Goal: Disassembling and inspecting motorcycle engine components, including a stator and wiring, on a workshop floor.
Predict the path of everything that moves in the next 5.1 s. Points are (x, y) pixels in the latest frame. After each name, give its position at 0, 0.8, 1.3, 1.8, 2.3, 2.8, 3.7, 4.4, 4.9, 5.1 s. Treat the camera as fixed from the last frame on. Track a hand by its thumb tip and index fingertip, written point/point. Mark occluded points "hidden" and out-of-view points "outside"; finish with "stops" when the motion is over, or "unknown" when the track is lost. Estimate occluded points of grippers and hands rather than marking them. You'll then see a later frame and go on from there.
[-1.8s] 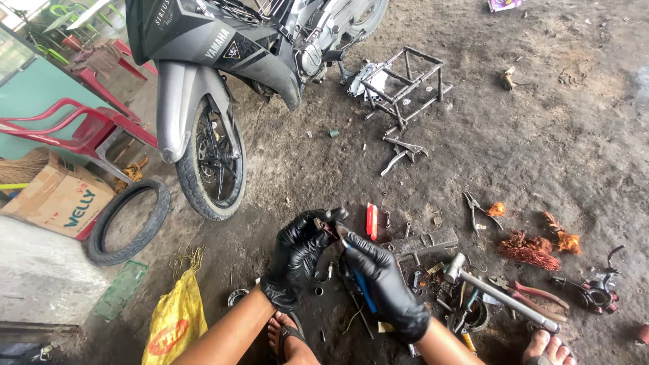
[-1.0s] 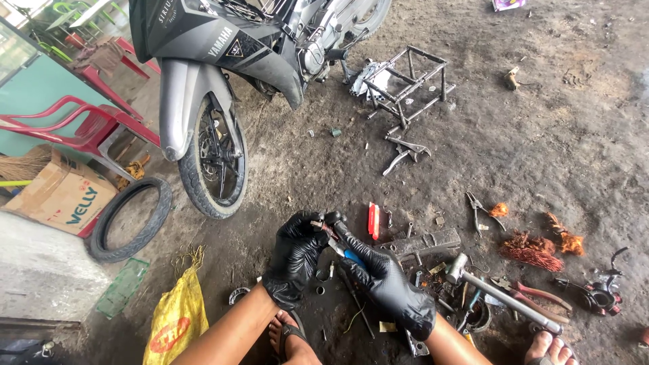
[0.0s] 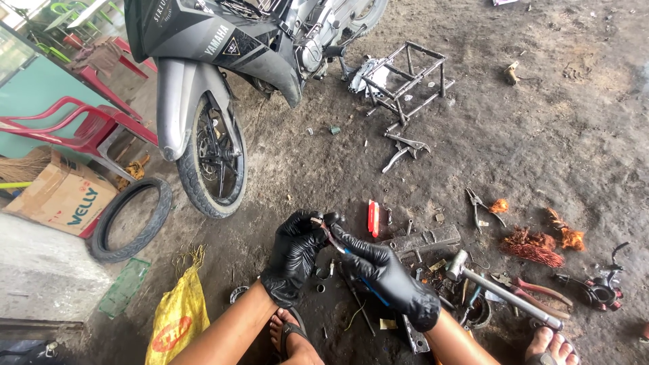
blue utility knife: (357, 268) (364, 282) (363, 281) (363, 281) (363, 281) (363, 279) (361, 280) (394, 200) (488, 229) (517, 239)
small dark copper coil core: (321, 224) (320, 225) (320, 227) (321, 229) (321, 230) (323, 230) (321, 229) (321, 216) (388, 219) (418, 219)
left hand: (320, 230)/(319, 219) (316, 228)/(318, 217) (319, 230)/(319, 219) (320, 233)/(319, 223) (315, 229)/(323, 216) (314, 224)/(327, 217) (308, 222)/(326, 208) (310, 208)/(326, 199) (395, 226)/(397, 215) (426, 220)/(422, 212)
right hand: (346, 262)/(338, 236) (346, 260)/(335, 241) (347, 259)/(336, 241) (349, 257)/(339, 242) (349, 257)/(338, 243) (355, 254)/(344, 248) (356, 255)/(344, 246) (395, 210)/(387, 194) (494, 196)/(492, 188) (526, 261)/(522, 252)

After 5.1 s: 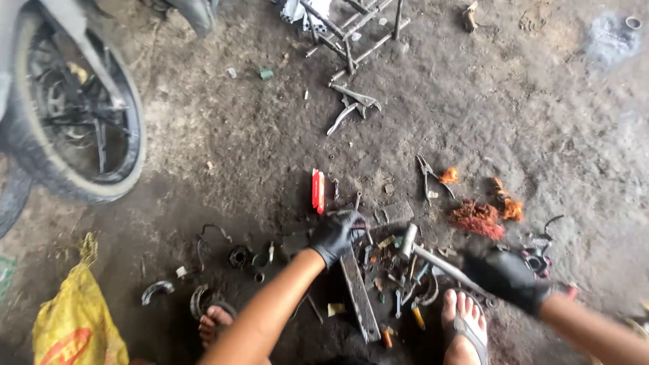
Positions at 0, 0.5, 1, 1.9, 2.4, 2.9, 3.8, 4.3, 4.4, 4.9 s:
blue utility knife: (456, 248) (505, 257) (513, 278) (526, 318) stops
small dark copper coil core: (358, 227) (369, 216) (364, 215) (366, 243) (368, 261) stops
steel hammer: (441, 264) (441, 264) (441, 264) (461, 284) (448, 288) (455, 288) (460, 292) (455, 298) stops
short metal punch pin: hidden hidden hidden hidden hidden (428, 299) (382, 274) (385, 273) stops
left hand: (366, 229)/(362, 220) (379, 224)/(374, 212) (370, 224)/(366, 203) (426, 320)/(429, 308) (413, 301)/(419, 295) (429, 303)/(430, 292) (370, 274)/(376, 274) (374, 275)/(379, 272) stops
right hand: (464, 265)/(459, 253) (495, 253)/(502, 237) (504, 263)/(512, 249) (477, 292)/(476, 287) (447, 304)/(449, 306) (441, 306)/(444, 318) (450, 308)/(443, 305) (452, 318)/(438, 318) stops

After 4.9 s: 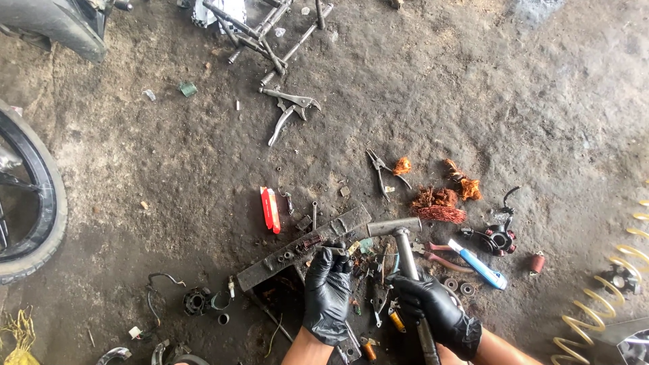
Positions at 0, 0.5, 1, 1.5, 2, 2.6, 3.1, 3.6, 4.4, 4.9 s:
steel hammer: (408, 263) (411, 264) (404, 264) (401, 265) (379, 264) (346, 261) (346, 255) (359, 244) (350, 254) (369, 252)
short metal punch pin: (337, 250) (309, 235) (309, 237) (308, 237) hidden hidden hidden hidden hidden hidden
left hand: (323, 254)/(328, 247) (312, 243)/(310, 231) (313, 241)/(310, 234) (313, 242)/(310, 233) (300, 238)/(302, 233) (309, 248)/(302, 240) (309, 249)/(304, 239) (311, 249)/(303, 241) (309, 246)/(304, 236) (302, 247)/(294, 234)
right hand: (402, 285)/(392, 287) (403, 285)/(400, 294) (397, 287)/(389, 293) (396, 286)/(391, 297) (385, 281)/(379, 280) (345, 275)/(349, 257) (353, 272)/(358, 263) (359, 263)/(369, 260) (346, 265)/(351, 250) (372, 271)/(378, 271)

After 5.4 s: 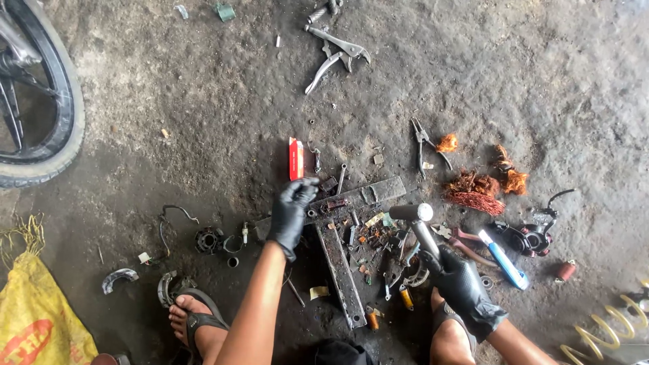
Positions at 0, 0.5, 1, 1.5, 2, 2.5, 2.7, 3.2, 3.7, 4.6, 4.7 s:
steel hammer: (426, 238) (422, 241) (419, 243) (413, 241) (409, 242) (388, 219) (382, 215) (372, 211) (371, 212) (379, 204) (382, 211)
left hand: (310, 185)/(315, 183) (344, 201)/(344, 189) (342, 203)/(343, 188) (341, 205)/(344, 191) (335, 208)/(345, 197) (340, 210)/(342, 194) (340, 206)/(344, 197) (339, 205)/(343, 197) (333, 206)/(346, 199) (336, 202)/(343, 194) (334, 203)/(344, 194)
right hand: (430, 268)/(425, 251) (423, 266)/(419, 260) (418, 263)/(418, 262) (414, 262)/(415, 255) (413, 264)/(414, 258) (390, 241)/(395, 233) (380, 232)/(389, 226) (373, 231)/(382, 223) (376, 230)/(386, 224) (379, 232)/(387, 224) (381, 227)/(392, 219)

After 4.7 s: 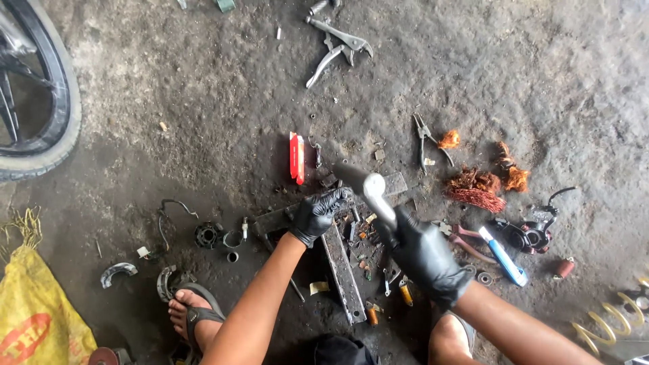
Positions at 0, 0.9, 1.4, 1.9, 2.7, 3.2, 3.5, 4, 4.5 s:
small dark copper coil core: hidden hidden hidden hidden hidden (336, 204) (337, 204) (337, 204) (346, 220)
steel hammer: (383, 210) (372, 210) (375, 200) (376, 203) (374, 208) (388, 209) (385, 216) (379, 220) (389, 260)
short metal punch pin: hidden hidden hidden hidden hidden (336, 193) (336, 195) (335, 197) (357, 214)
left hand: (334, 202)/(344, 193) (341, 206)/(345, 195) (341, 203)/(344, 191) (342, 204)/(346, 194) (338, 203)/(345, 194) (339, 201)/(340, 194) (338, 202)/(338, 190) (337, 200)/(339, 190) (360, 218)/(361, 210)
right hand: (381, 226)/(393, 218) (375, 229)/(383, 225) (373, 223)/(384, 223) (380, 220)/(390, 213) (378, 232)/(385, 231) (389, 235)/(394, 231) (387, 234)/(394, 235) (376, 236)/(384, 235) (400, 275)/(399, 263)

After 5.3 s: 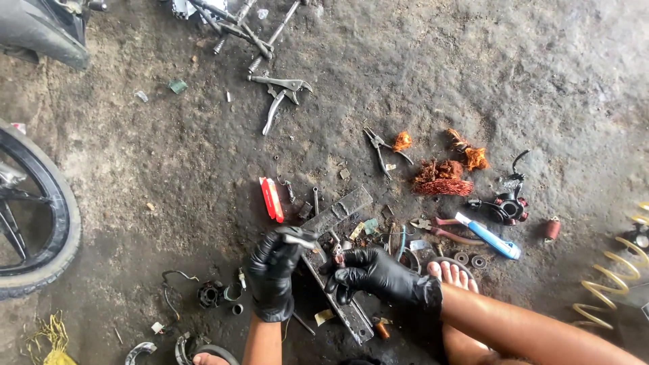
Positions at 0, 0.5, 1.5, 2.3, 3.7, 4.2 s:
small dark copper coil core: (338, 255) (338, 255) (340, 226) (318, 226) (316, 228) hidden
steel hammer: hidden hidden (350, 269) (350, 269) (361, 272) (321, 242)
short metal punch pin: (298, 241) (317, 250) (320, 238) (301, 225) (310, 225) hidden
left hand: (295, 243)/(293, 234) (316, 253)/(316, 245) (330, 245)/(325, 235) (306, 230)/(303, 225) (310, 229)/(311, 221) (307, 233)/(315, 221)
right hand: (340, 274)/(333, 277) (339, 278)/(331, 275) (338, 235)/(332, 231) (326, 231)/(318, 219) (386, 275)/(382, 284) (365, 268)/(362, 250)

